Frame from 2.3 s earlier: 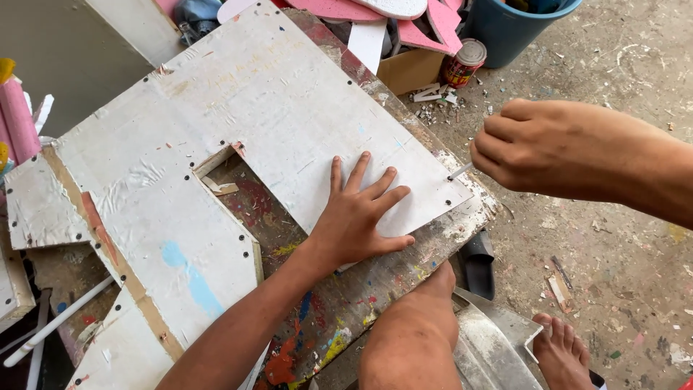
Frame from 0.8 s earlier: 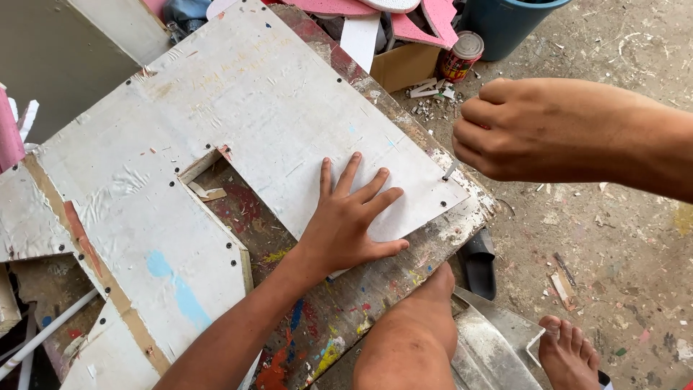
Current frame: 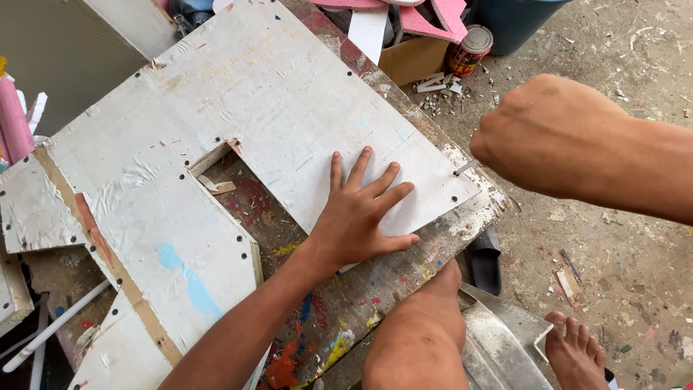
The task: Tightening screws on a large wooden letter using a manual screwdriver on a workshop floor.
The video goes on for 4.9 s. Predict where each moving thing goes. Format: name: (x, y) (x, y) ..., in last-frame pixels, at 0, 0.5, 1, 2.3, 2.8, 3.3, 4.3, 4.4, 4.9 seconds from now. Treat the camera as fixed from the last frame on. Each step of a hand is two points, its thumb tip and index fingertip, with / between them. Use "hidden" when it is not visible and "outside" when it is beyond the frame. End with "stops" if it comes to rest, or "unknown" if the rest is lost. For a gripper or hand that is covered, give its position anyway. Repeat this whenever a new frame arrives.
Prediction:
large white wooden letter: (182, 148) (176, 157) (171, 156) (165, 165) (156, 161) (179, 168) (173, 198) stops
red-handled screwdriver: (468, 166) (464, 167) (467, 169) (652, 207) (639, 256) (631, 284) (588, 267) (587, 264) (595, 275)
left hand: (413, 242)/(410, 189) (414, 239)/(407, 189) (412, 238)/(407, 186) (415, 239)/(404, 173) (413, 241)/(395, 179) (418, 239)/(405, 223) (425, 271)/(416, 249) (419, 269)/(412, 246) (379, 295)/(296, 276)
right hand: (514, 154)/(528, 158) (497, 150)/(511, 154) (521, 147)/(536, 142) (656, 203)/(687, 182) unknown

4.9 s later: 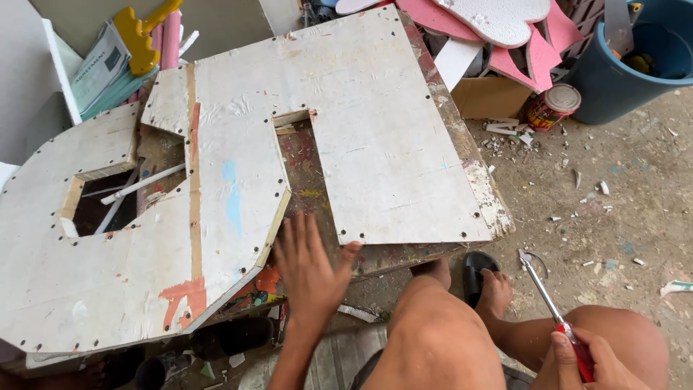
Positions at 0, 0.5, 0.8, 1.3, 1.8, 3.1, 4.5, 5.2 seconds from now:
large white wooden letter: (252, 121) (255, 129) (260, 142) (256, 138) (241, 142) (254, 126) (263, 125) (276, 106)
red-handled screwdriver: (562, 326) (542, 261) (558, 250) (593, 250) (517, 244) (492, 172) (464, 129) (451, 115)
dark metal drill bit: hidden hidden hidden hidden (315, 267) (161, 154) (174, 158) (260, 89)
left hand: (357, 245)/(307, 214) (340, 238)/(283, 202) (328, 259)/(306, 230) (303, 253)/(293, 232) (300, 311)/(317, 282) (209, 174)/(175, 159) (208, 168)/(183, 158) (274, 121)/(276, 100)
right hand: (559, 337)/(572, 336) (552, 273)/(521, 255) (575, 255)/(546, 258) (610, 267)/(566, 271) (532, 245)/(503, 252) (495, 180)/(479, 196) (464, 136)/(466, 143) (455, 120)/(450, 135)

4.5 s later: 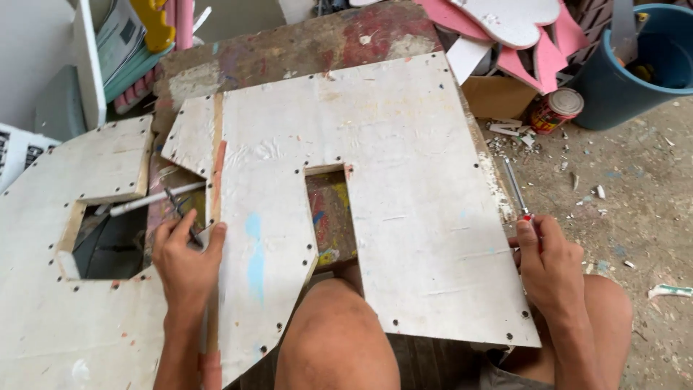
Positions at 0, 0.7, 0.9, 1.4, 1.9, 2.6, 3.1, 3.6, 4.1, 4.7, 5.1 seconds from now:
large white wooden letter: (284, 165) (307, 146) (317, 146) stops
red-handled screwdriver: (525, 213) (507, 187) (522, 149) (493, 149) (545, 157) (543, 167) (539, 163) (519, 120) (510, 132) (513, 144) (513, 135)
dark metal drill bit: (182, 214) (296, 153) (434, 173) (441, 139) (404, 142) (418, 140) (422, 138) stops
left hand: (222, 225)/(192, 211) (311, 192)/(315, 168) (408, 199)/(438, 174) (425, 139)/(443, 136) (416, 115)/(411, 141) (427, 146)/(417, 138) (423, 146)/(420, 138) (421, 139)/(419, 137) stops
right hand: (526, 224)/(524, 226) (514, 197)/(502, 208) (531, 157)/(510, 171) (493, 165)/(494, 162) (568, 159)/(557, 148) (574, 169)/(556, 154) (557, 164)/(544, 156) (513, 112)/(516, 97) (538, 89)/(520, 97) (564, 94)/(560, 129) (574, 82)/(533, 106)

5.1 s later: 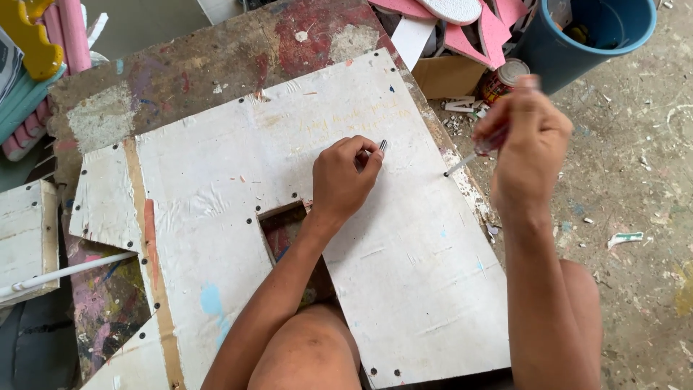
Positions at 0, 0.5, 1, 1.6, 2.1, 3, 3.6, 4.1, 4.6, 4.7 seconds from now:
red-handled screwdriver: (482, 147) (464, 157) (483, 158) (498, 162) (502, 149) (473, 143) (473, 157) (467, 158) stops
right hand: (544, 81)/(499, 112) (507, 82)/(500, 134) (549, 92)/(545, 133) (596, 102)/(577, 154) (529, 108)/(519, 137) (496, 79)/(469, 128) (547, 89)/(513, 127) (532, 93)/(513, 132) (517, 91)/(516, 129) (514, 95)/(516, 132)

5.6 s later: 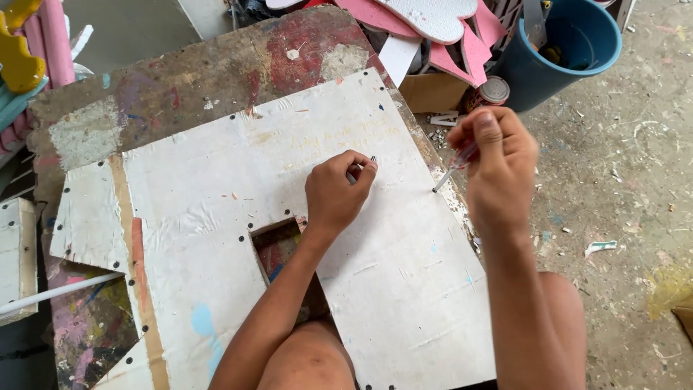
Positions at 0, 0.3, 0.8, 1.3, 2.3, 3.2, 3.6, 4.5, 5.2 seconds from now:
red-handled screwdriver: (461, 159) (469, 162) (463, 165) (458, 169) (466, 155) (487, 142) (470, 142) (465, 146) (450, 143)
left hand: (370, 167)/(370, 171) (369, 168)/(370, 172) (369, 167)/(369, 171) (368, 166)/(369, 171) (416, 181)/(430, 159) (441, 181)/(451, 177) (441, 180)/(456, 173) (443, 182)/(451, 175) (441, 182)/(448, 182)
right hand: (488, 114)/(460, 126) (510, 117)/(482, 127) (498, 117)/(471, 134) (501, 105)/(505, 140) (502, 110)/(482, 126) (501, 119)/(505, 144) (497, 98)/(473, 115) (497, 102)/(467, 114) (461, 99)/(449, 128)

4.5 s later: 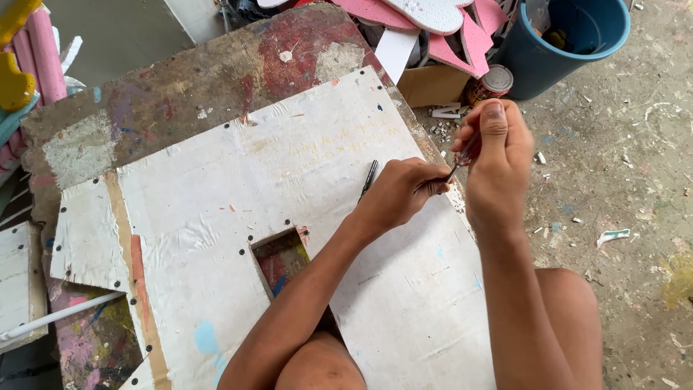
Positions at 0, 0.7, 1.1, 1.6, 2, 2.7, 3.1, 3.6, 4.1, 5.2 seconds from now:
red-handled screwdriver: (467, 152) (451, 147) (485, 151) (456, 174) (454, 173) (452, 174) (457, 171) (453, 173) (466, 176) (462, 181)
right hand: (500, 104)/(468, 117) (461, 101)/(448, 133) (502, 117)/(501, 157) (493, 122)/(511, 153) (489, 114)/(505, 140) (508, 92)/(471, 143) (490, 88)/(486, 126) (497, 97)/(478, 132) (518, 96)/(534, 140) (503, 112)/(482, 161)

